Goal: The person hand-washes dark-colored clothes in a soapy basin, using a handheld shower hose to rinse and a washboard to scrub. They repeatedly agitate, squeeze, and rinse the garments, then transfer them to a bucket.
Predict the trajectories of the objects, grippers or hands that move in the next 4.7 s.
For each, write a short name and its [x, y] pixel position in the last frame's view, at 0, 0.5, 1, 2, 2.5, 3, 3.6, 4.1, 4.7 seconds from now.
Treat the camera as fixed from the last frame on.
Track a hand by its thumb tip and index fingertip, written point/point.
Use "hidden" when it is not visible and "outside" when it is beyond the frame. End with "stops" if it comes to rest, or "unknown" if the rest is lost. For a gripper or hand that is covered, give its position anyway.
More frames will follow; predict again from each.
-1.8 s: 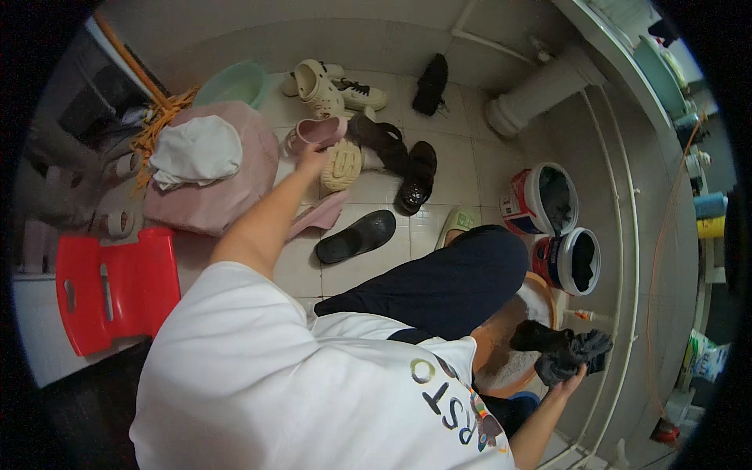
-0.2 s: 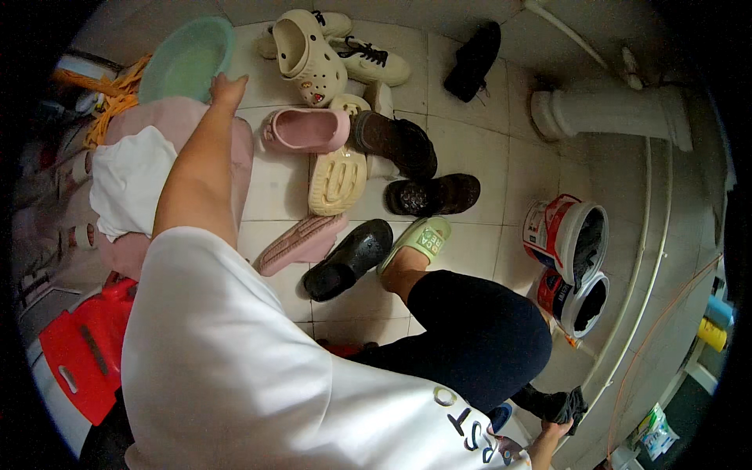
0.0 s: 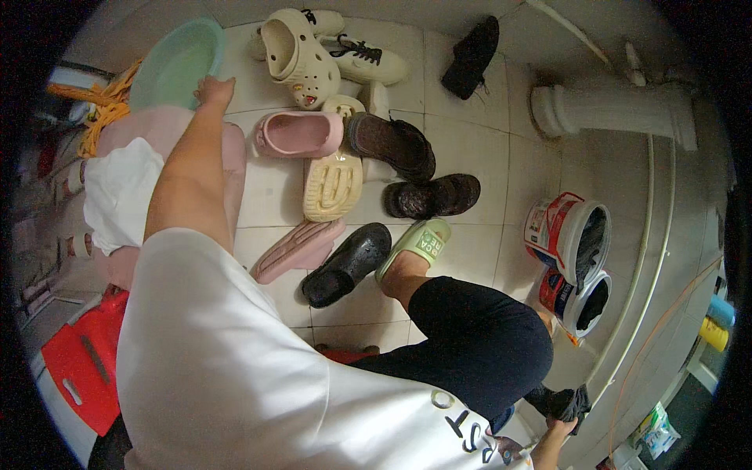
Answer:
light green plastic basin: [177, 68] [175, 70] [207, 63] [535, 256] [502, 261] [509, 237] stops
black and gray garment: [559, 403] [571, 399] [563, 408] [584, 436] [572, 329] [512, 238] stops
left hand: [229, 83]/[209, 80] [219, 84]/[198, 79] [214, 102]/[210, 96] [479, 254]/[485, 257] [457, 262]/[456, 259] [456, 211]/[463, 201] [388, 209]/[386, 195] [549, 264]/[548, 248] [583, 242]/[577, 225]
right hand: [577, 412]/[570, 402] [584, 408]/[579, 395] [576, 411]/[570, 400] [595, 455]/[597, 444] [604, 366]/[600, 357] [546, 388]/[541, 377] [528, 440]/[526, 427] [528, 413]/[524, 404] [501, 372]/[497, 366]

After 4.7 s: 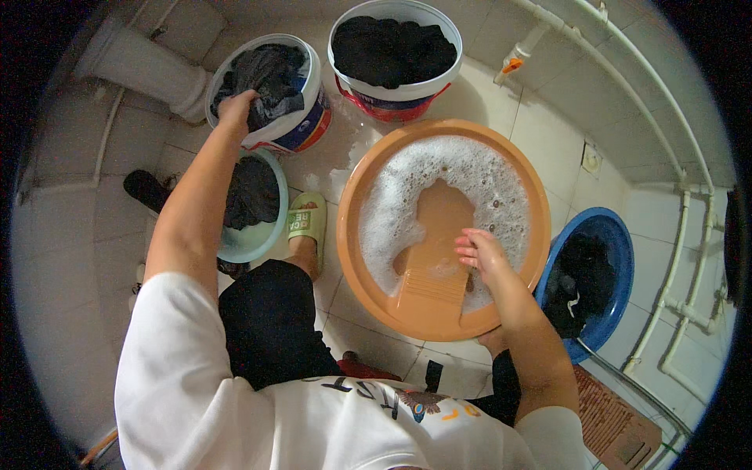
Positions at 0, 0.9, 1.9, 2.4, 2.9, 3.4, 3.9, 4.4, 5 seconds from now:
dark gray ribbed garment: [266, 82] [461, 220] [452, 217] [446, 220] [450, 200] [458, 233] [448, 219] [458, 206] [452, 206]
left hand: [259, 94]/[250, 99] [432, 206]/[441, 176] [399, 206]/[406, 195] [420, 227]/[438, 189] [429, 156]/[442, 172] [442, 256]/[450, 232] [439, 205]/[432, 188] [441, 202]/[441, 183] [437, 171]/[430, 176]
right hand: [469, 233]/[463, 231] [488, 222]/[515, 210] [488, 236]/[487, 206] [460, 229]/[465, 207] [465, 193]/[455, 191] [451, 261]/[466, 229] [451, 205]/[460, 201] [477, 211]/[484, 195] [460, 194]/[471, 182]

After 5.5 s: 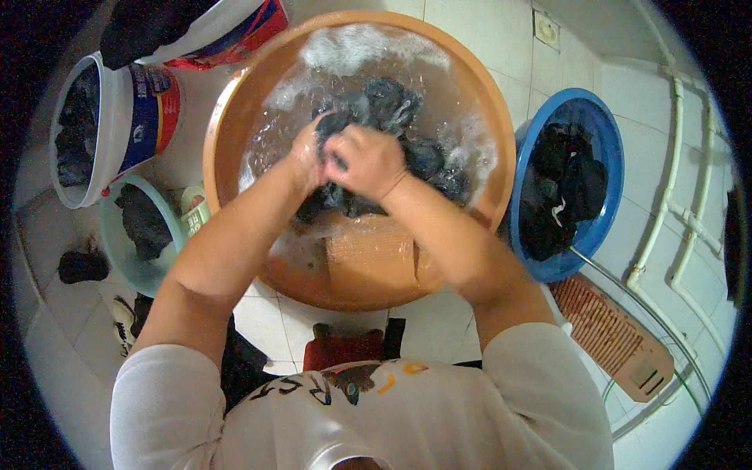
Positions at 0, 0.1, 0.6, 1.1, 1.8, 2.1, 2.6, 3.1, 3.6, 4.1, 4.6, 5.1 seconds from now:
dark gray ribbed garment: [374, 147] [365, 154] [354, 149] [369, 136] [325, 62] [325, 114] [363, 130] [373, 130] [356, 123] [357, 124] [364, 109] [347, 107]
left hand: [339, 105]/[360, 120] [352, 99]/[360, 113] [313, 191]/[326, 163] [343, 148]/[357, 111] outside [295, 48]/[303, 55] [350, 153]/[360, 96] [317, 145]/[325, 124] [312, 126]/[306, 123] [310, 157]/[309, 145] [307, 136]/[301, 115] [316, 149]/[310, 133]
right hand: [336, 156]/[338, 146] [385, 123]/[389, 111] [408, 143]/[409, 110] [400, 125]/[399, 110] [323, 148]/[325, 85] [351, 162]/[355, 158] [389, 162]/[404, 111] [405, 172]/[421, 127] [416, 151]/[422, 113] [398, 135]/[411, 129] [411, 143]/[415, 111] [382, 137]/[405, 111]

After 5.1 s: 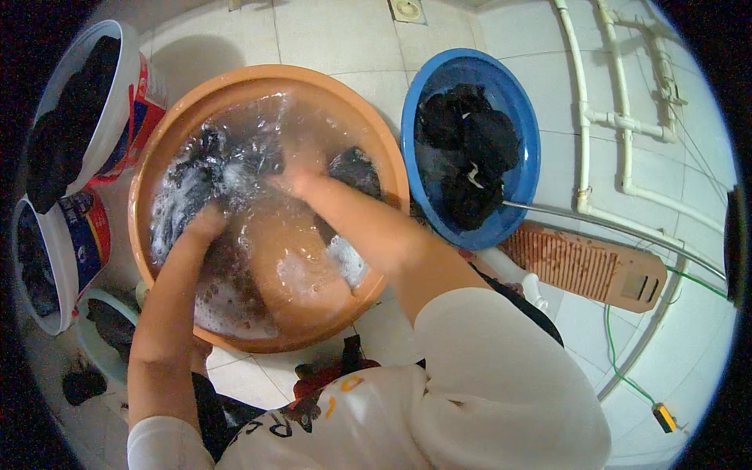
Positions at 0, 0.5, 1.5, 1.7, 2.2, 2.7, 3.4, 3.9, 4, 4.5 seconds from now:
dark gray ribbed garment: [235, 167] [250, 172] [249, 178] [259, 207] [266, 345] [277, 194] [321, 155] [311, 232] [322, 238] hidden
left hand: [226, 215]/[217, 201] [240, 212]/[240, 186] [218, 264]/[215, 250] [240, 293]/[235, 265] [195, 421]/[140, 374] outside/[121, 440] [170, 436]/[177, 392] [250, 364]/[201, 304] [270, 353]/[196, 290] [287, 337]/[180, 273]
right hand: [272, 181]/[284, 148] [275, 178]/[282, 154] [323, 223]/[312, 188] [268, 290]/[228, 229] [293, 389]/[276, 282] [258, 181]/[280, 133] [321, 194]/[339, 161] [366, 175]/[358, 128] [439, 252]/[424, 130] unknown

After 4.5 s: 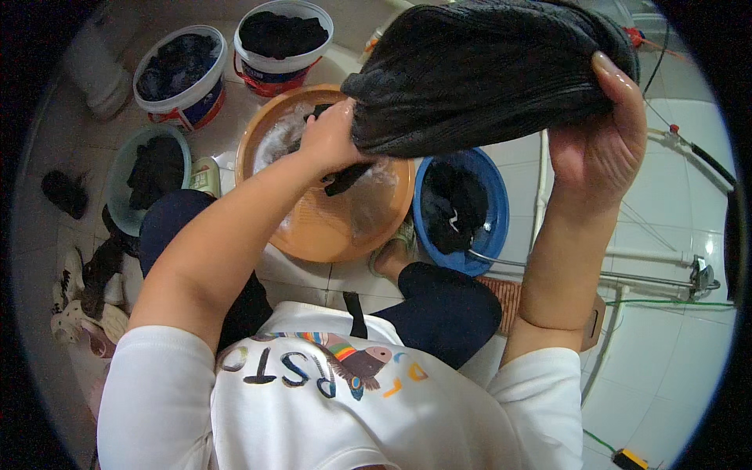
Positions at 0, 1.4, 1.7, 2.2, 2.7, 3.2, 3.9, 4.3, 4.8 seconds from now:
dark gray ribbed garment: [482, 80] [379, 136] [367, 150] [346, 163] [341, 147] [205, 75] [168, 152] stops
left hand: [370, 150]/[355, 106] [348, 102]/[371, 110] [342, 111]/[360, 126] [336, 128]/[342, 138] [316, 116]/[319, 122] [177, 33]/[192, 36] [175, 95]/[167, 79] [201, 92]/[204, 59] [162, 54]/[155, 44]
right hand: [610, 74]/[592, 42] [451, 122]/[423, 108] [411, 129]/[385, 121] [351, 165]/[353, 143] [372, 143]/[363, 137] [354, 130]/[339, 138] [338, 173]/[334, 176] [342, 173]/[338, 178] [331, 170]/[328, 174]

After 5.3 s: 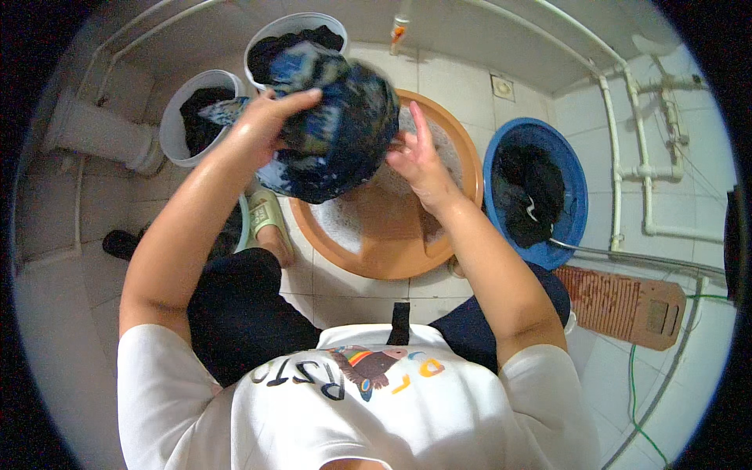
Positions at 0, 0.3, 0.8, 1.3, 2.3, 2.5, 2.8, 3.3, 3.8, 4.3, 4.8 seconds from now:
blue camouflage garment: [327, 121] [357, 158] [355, 157] [368, 172] [382, 169] [388, 162] [383, 181] [389, 171] [390, 178] [386, 156] [388, 164]
left hand: [311, 93]/[307, 91] [365, 148]/[352, 146] [362, 210]/[366, 170] [367, 188]/[365, 155] [362, 178]/[354, 167] [364, 203]/[375, 184] [338, 191]/[345, 169] [380, 190]/[370, 165] [370, 159]/[360, 142] [325, 156]/[328, 153] [368, 186]/[375, 153]
right hand: [386, 154]/[404, 116] [466, 165]/[467, 163] [376, 179]/[372, 151] [384, 156]/[398, 150] [410, 181]/[420, 179] [389, 156]/[387, 142] [419, 173]/[435, 180] [395, 158]/[388, 142] [400, 151]/[408, 149] [454, 150]/[454, 160] [418, 197]/[421, 165]

